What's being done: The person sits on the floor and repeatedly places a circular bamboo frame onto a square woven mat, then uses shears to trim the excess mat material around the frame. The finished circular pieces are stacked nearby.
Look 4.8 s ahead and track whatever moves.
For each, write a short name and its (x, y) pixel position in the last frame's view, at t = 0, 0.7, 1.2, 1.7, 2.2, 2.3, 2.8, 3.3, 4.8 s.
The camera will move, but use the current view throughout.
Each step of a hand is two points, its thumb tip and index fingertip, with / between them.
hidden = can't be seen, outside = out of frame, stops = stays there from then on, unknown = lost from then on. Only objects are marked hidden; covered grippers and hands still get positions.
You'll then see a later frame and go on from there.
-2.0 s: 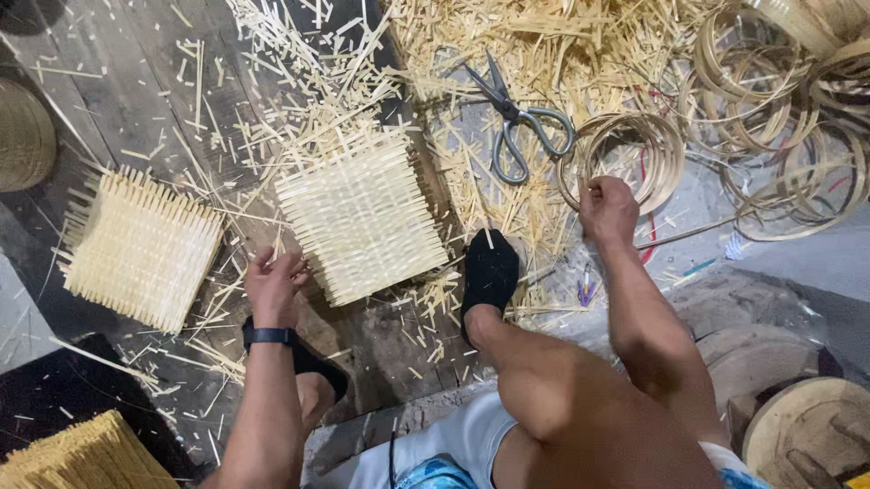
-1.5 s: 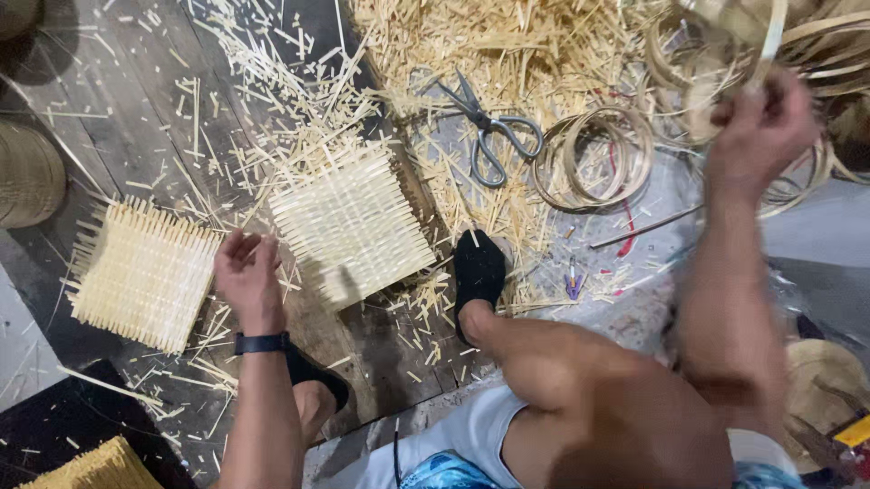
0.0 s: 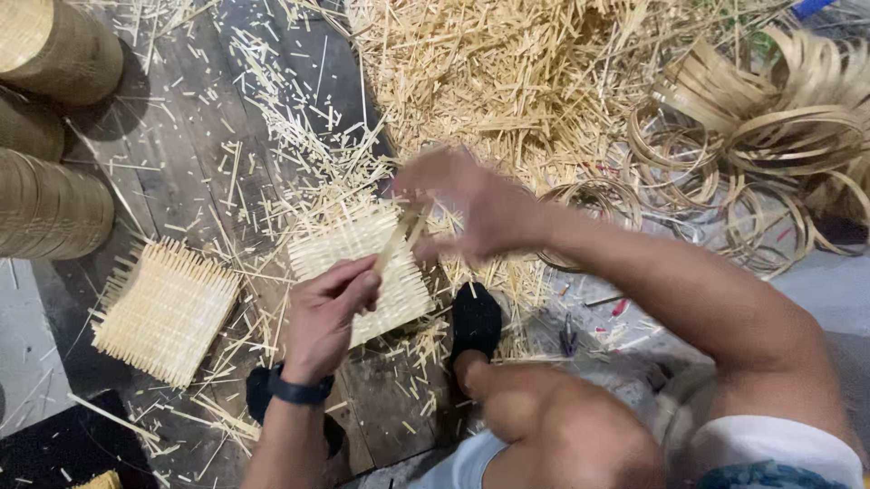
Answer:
circular bamboo hoop: (401, 238) (412, 366) (334, 250) (339, 272) (327, 252) (327, 243) (325, 242) (356, 261) (363, 270)
left hand: (370, 281)/(374, 261) (299, 269)/(355, 286) (239, 261)/(262, 275) (258, 239)/(269, 264) (240, 247)/(251, 273) (242, 250)/(258, 274) (250, 258)/(272, 269) (313, 282)/(306, 276) (320, 288)/(313, 285)
right hand: (437, 220)/(418, 174) (339, 319)/(345, 304) (391, 180)/(378, 194) (374, 198)/(382, 231) (387, 187)/(396, 224) (391, 186)/(393, 222) (381, 200)/(376, 214) (393, 237)/(398, 231) (395, 250)/(402, 239)

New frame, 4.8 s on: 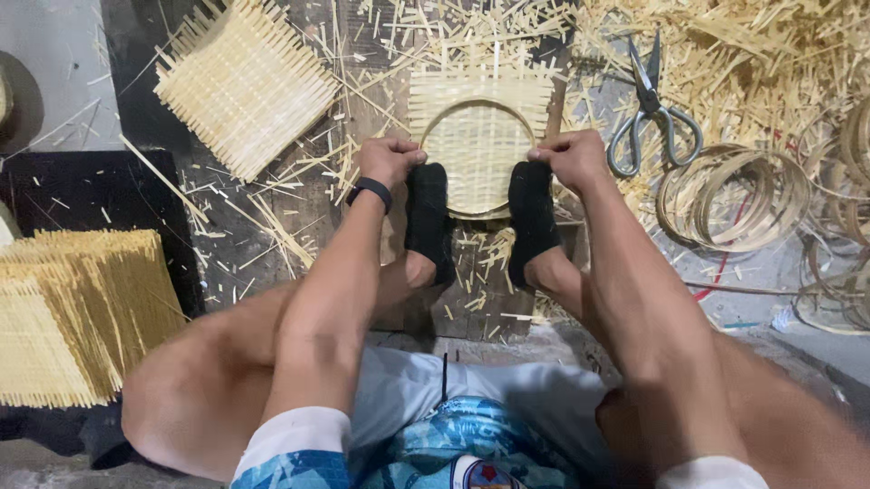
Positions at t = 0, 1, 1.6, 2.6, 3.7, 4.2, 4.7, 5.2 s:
metal shears: (651, 109) (651, 109) (651, 109) (651, 109) (651, 109) (629, 130) (582, 189) (566, 178)
square woven bamboo mat: (480, 144) (475, 157) (478, 161) (524, 126) hidden hidden hidden hidden
circular bamboo hoop: (478, 158) (475, 159) (478, 163) (523, 125) (494, 157) (479, 164) stops
round wooden mold: hidden hidden hidden (496, 112) (492, 154) (478, 163) stops
left hand: (422, 154)/(415, 147) (465, 102)/(462, 105) (452, 111)/(441, 107) (485, 155)/(507, 131) (502, 178)/(456, 134) (506, 196)/(483, 130) (500, 200)/(485, 136) (510, 195)/(472, 130)
right hand: (528, 152)/(539, 143) (475, 125)/(490, 121) (464, 92)/(479, 109) (729, 128)/(744, 118) (565, 125)/(590, 103) (624, 164)/(662, 143) (557, 207)/(554, 221) (558, 193)/(592, 186)

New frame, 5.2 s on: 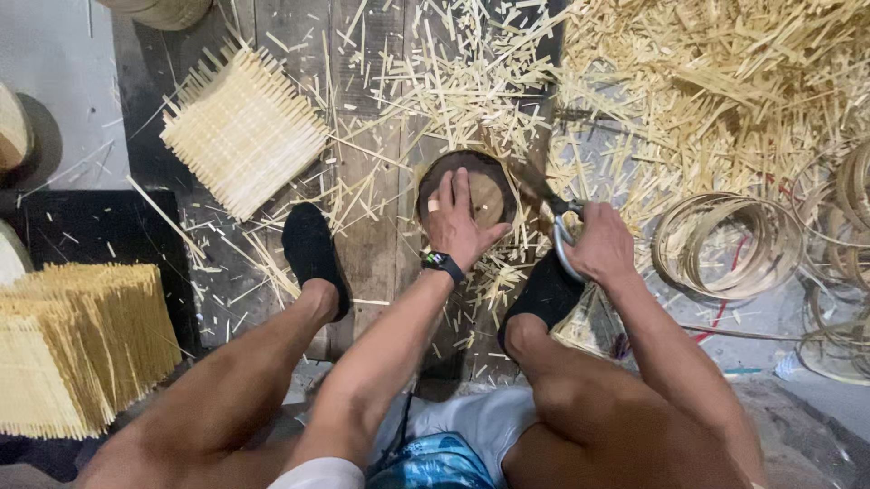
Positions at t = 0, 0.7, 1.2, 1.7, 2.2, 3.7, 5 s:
metal shears: (557, 211) (554, 194) (553, 191) (547, 182) (541, 182) (555, 191) (538, 187)
left hand: (499, 227)/(461, 166) (482, 239)/(490, 175) (500, 233)/(468, 171) (482, 242)/(487, 175) (469, 241)/(505, 190) (494, 234)/(467, 168) (463, 248)/(504, 192)
right hand: (548, 226)/(583, 219) (569, 204)/(589, 203) (565, 205)/(588, 197) (558, 201)/(589, 193) (561, 199)/(582, 186) (569, 201)/(590, 195) (555, 203)/(579, 190)

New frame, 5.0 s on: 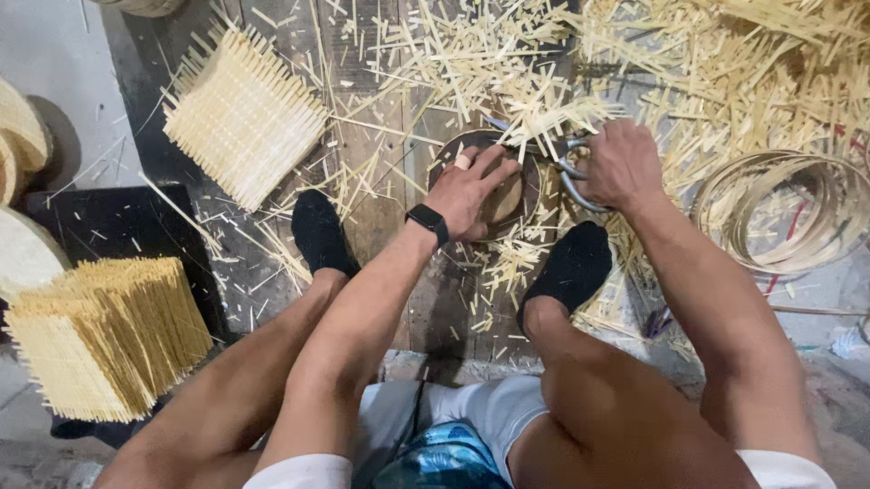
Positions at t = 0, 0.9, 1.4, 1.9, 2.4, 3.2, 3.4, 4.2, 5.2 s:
metal shears: (560, 153) (683, 108) stops
square woven bamboo mat: hidden hidden hidden hidden hidden (500, 168) (503, 167) outside hidden
circular bamboo hoop: (485, 182) (498, 187) (507, 194) (504, 191) (506, 169) (500, 170) (506, 169) outside hidden
round wooden mold: (487, 182) (503, 190) (503, 190) (505, 191) (505, 168) (511, 192) (511, 192) (556, 211) (477, 154)
left hand: (476, 228)/(517, 166) (484, 138)/(480, 124) (499, 141)/(498, 133) (454, 193)/(452, 190) (468, 210)/(473, 214) (481, 190)/(479, 162) (474, 191)/(474, 162) (372, 80)/(368, 60) (280, 164)/(268, 158)
right hand: (580, 170)/(609, 154) (563, 171)/(569, 161) (553, 167)/(558, 165) (555, 199)/(561, 200) (546, 202)/(550, 207) (501, 194)/(520, 174) (507, 194)/(508, 186) (585, 216)/(566, 196) (538, 199)/(528, 202)

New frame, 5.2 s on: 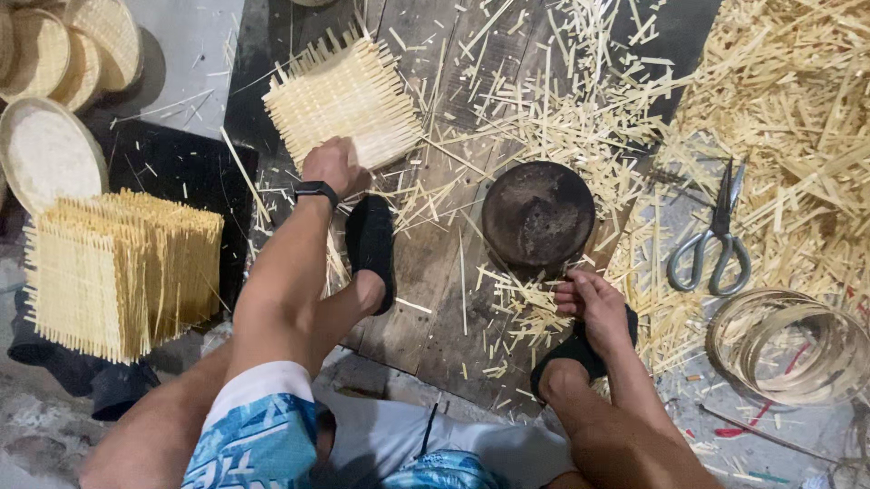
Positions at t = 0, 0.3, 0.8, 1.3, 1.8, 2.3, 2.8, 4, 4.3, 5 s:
square woven bamboo mat: (344, 109) (347, 87) (548, 214) stops
circular bamboo hoop: hidden hidden hidden hidden (830, 367) outside (677, 277) (540, 219) stops
left hand: (356, 165)/(347, 155) (351, 130)/(354, 125) (503, 256)/(502, 244) (480, 206)/(471, 196) (470, 197)/(452, 180) (487, 190)/(478, 171) (589, 199)/(605, 224) (488, 203)/(484, 192) (490, 203)/(484, 194) (493, 201)/(487, 199)
right hand: (581, 275)/(568, 275) (591, 273)/(576, 274) (583, 239)/(590, 232) (583, 240)/(592, 234) (805, 369)/(848, 388) outside (812, 272)/(773, 281) (598, 229)/(606, 225) stops

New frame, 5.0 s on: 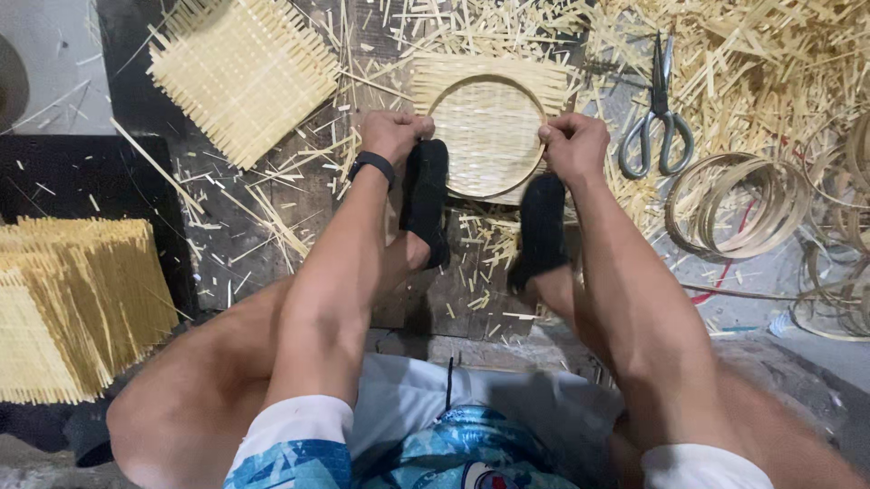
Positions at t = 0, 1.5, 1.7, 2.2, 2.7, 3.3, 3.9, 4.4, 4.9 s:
metal shears: (659, 113) (659, 113) (659, 113) (659, 113) (659, 113) (659, 113) (659, 113) (648, 119) (605, 175)
round wooden mold: hidden hidden hidden hidden (486, 185) (484, 155) (510, 148) (514, 145) (513, 142)
circular bamboo hoop: (487, 136) (488, 128) (490, 121) (482, 131) (498, 133) (484, 157) (510, 150) (514, 146) (513, 142)
left hand: (428, 129)/(422, 130) (485, 69)/(483, 67) (469, 68)/(457, 50) (434, 99)/(427, 100) (507, 112)/(504, 82) (449, 201)/(454, 185) (419, 142)/(412, 124) (533, 182)/(509, 111) (528, 178)/(511, 108)
right hand: (544, 129)/(546, 127) (511, 56)/(507, 68) (496, 34)/(485, 49) (467, 55)/(485, 52) (790, 193)/(801, 183) (527, 201)/(541, 160) (474, 179)/(480, 125) (629, 158)/(671, 136) (597, 188)/(626, 185)

